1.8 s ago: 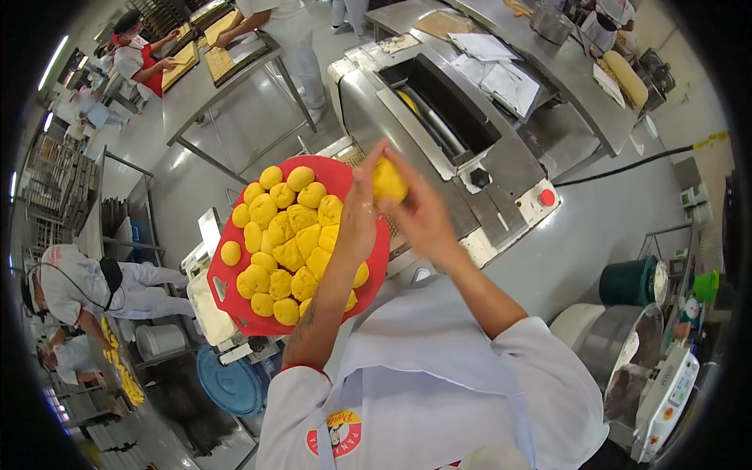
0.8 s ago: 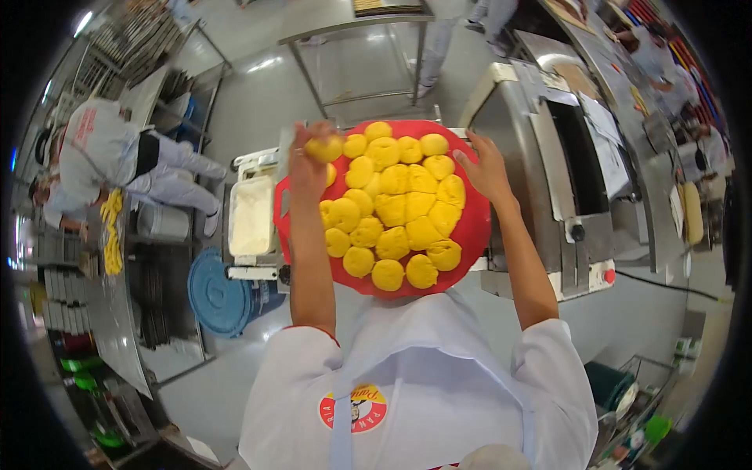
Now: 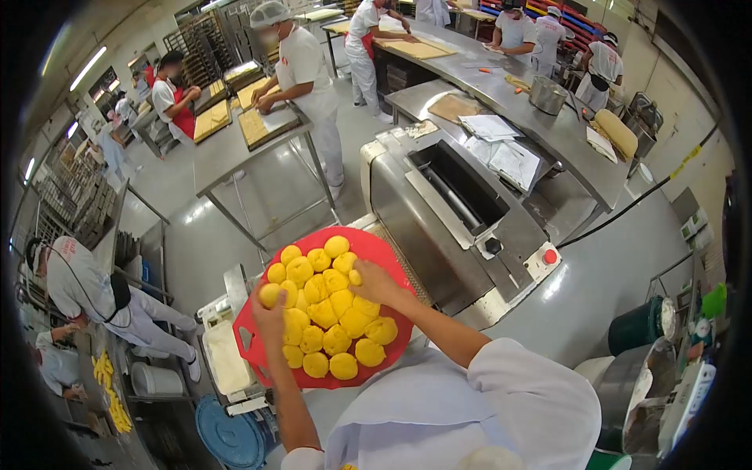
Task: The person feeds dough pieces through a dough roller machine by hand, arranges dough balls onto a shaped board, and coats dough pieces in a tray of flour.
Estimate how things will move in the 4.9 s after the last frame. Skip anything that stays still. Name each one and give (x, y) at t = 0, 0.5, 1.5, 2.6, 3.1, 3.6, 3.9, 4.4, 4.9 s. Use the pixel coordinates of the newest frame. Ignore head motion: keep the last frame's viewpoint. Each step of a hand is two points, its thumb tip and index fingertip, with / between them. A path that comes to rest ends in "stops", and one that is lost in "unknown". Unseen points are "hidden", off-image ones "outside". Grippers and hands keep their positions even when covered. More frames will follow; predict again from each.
yellow dough ball: (270, 295) (328, 289) (488, 134) hidden hidden hidden hidden hidden hidden
yellow dough ball: (356, 276) (477, 190) (468, 216) hidden hidden hidden hidden hidden hidden
yellow dough ball: (288, 294) (338, 313) (416, 282) hidden hidden hidden hidden hidden hidden
yellow dough ball: (290, 255) (290, 255) (290, 255) (291, 254) (235, 281) (261, 270) (276, 293) (335, 309) (439, 236)
yellow dough ball: (277, 273) (277, 273) (277, 273) hidden hidden (268, 296) (291, 318) (341, 336) (441, 288)
yellow dough ball: (337, 247) (337, 247) (337, 247) (337, 247) (337, 247) (334, 245) (333, 249) (525, 121) (454, 179)
left hand: (285, 293)/(268, 284) (338, 288)/(325, 278) (411, 258)/(405, 250) (291, 254)/(278, 252) (228, 282)/(228, 272) (273, 271)/(256, 264) (282, 290)/(277, 281) (330, 304)/(332, 297) (444, 256)/(413, 214)
right hand: (351, 288)/(358, 270) (494, 173)/(478, 163) (473, 141)/(480, 125) (345, 243)/(346, 224) (297, 276)/(298, 260) (328, 240)/(330, 217) (328, 256)/(327, 235) (516, 109)/(515, 102) (426, 245)/(422, 223)

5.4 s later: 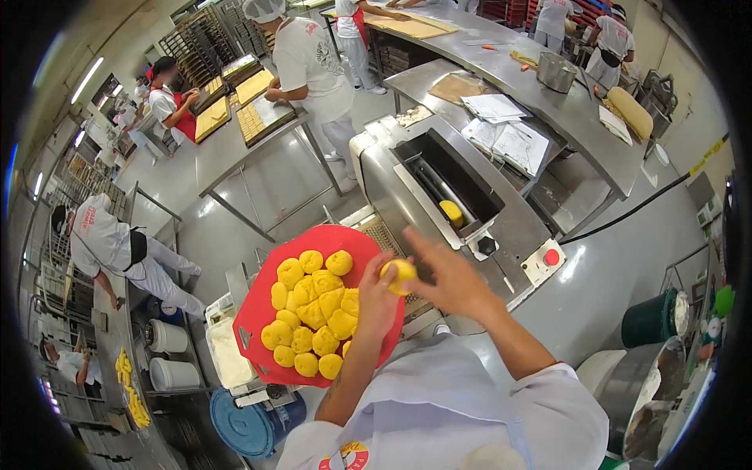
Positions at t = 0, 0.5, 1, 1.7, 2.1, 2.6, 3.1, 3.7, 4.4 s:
yellow dough ball: (398, 276) (430, 145) hidden hidden hidden hidden hidden hidden hidden
yellow dough ball: (370, 332) (370, 332) (367, 331) (388, 317) (434, 301) (535, 121) (442, 188) hidden hidden
yellow dough ball: (331, 367) (331, 367) (332, 360) (342, 353) (334, 330) (354, 330) (485, 191) hidden hidden
yellow dough ball: (341, 359) (341, 359) (341, 359) (341, 359) (341, 359) (341, 359) (341, 359) (330, 365) (375, 309)
left hand: (389, 269)/(390, 254) (326, 326)/(322, 309) (336, 355)/(321, 346) (357, 357)/(334, 343) (348, 335)/(333, 312) (348, 318)/(359, 314) (382, 298)/(363, 251) (345, 363)/(320, 361) (297, 372)/(279, 369)
right hand: (412, 277)/(414, 238) (442, 155)/(449, 137) (363, 338)/(371, 314) (385, 321)/(385, 297) (430, 290)/(421, 286) (530, 99)/(537, 74) (476, 197)/(488, 157) (374, 283)/(372, 274) (376, 287)/(366, 294)

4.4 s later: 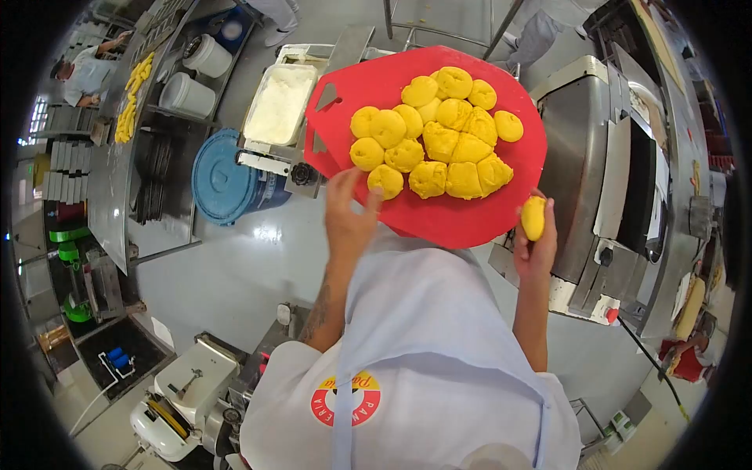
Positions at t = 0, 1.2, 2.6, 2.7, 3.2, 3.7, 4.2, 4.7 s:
yellow dough ball: (533, 217) (680, 207) hidden hidden hidden hidden hidden hidden
yellow dough ball: (384, 182) (646, 225) hidden hidden hidden hidden hidden hidden
yellow dough ball: (508, 126) (508, 126) (643, 220) (700, 311) (653, 236) hidden hidden hidden
yellow dough ball: (481, 95) (481, 95) (532, 78) (508, 107) (551, 207) (644, 176) hidden hidden
left hand: (381, 193)/(360, 173) (606, 236)/(636, 206) (575, 44)/(565, 62) (529, 65)/(537, 91) (583, 187)/(584, 192) (483, 145)/(488, 128) (242, 132)/(248, 123) (227, 126)/(227, 129)
right hand: (553, 202)/(531, 192) (686, 257)/(690, 243) (658, 225)/(654, 205) (708, 317)/(711, 309) (609, 242)/(630, 225) (652, 191)/(664, 187) (517, 159)/(517, 149) (258, 115)/(265, 113)

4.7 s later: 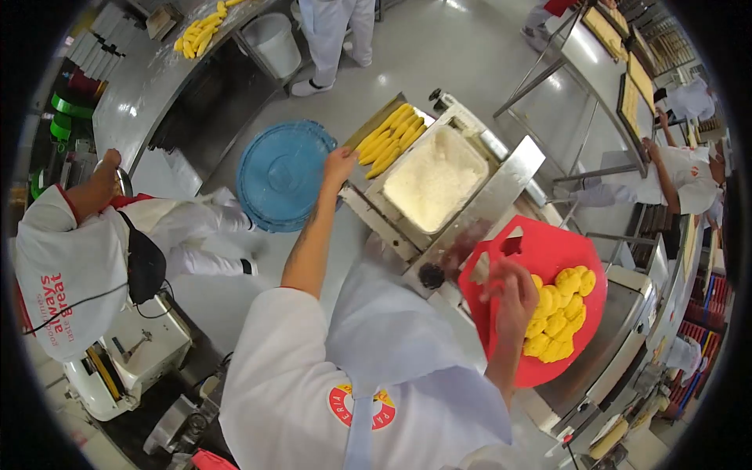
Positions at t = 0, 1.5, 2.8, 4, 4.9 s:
bunch of yellow dough rolls: (385, 143) (378, 125) (462, 148) (401, 170) (325, 135)
left hand: (357, 152)/(347, 150) (370, 133)/(377, 124) (428, 164)/(439, 160) (363, 163)/(369, 150) (258, 118)/(261, 115)
right hand: (508, 276)/(501, 263) (371, 127)/(392, 130) (467, 171)/(468, 163) (439, 194)/(444, 186) (391, 151)/(395, 148)

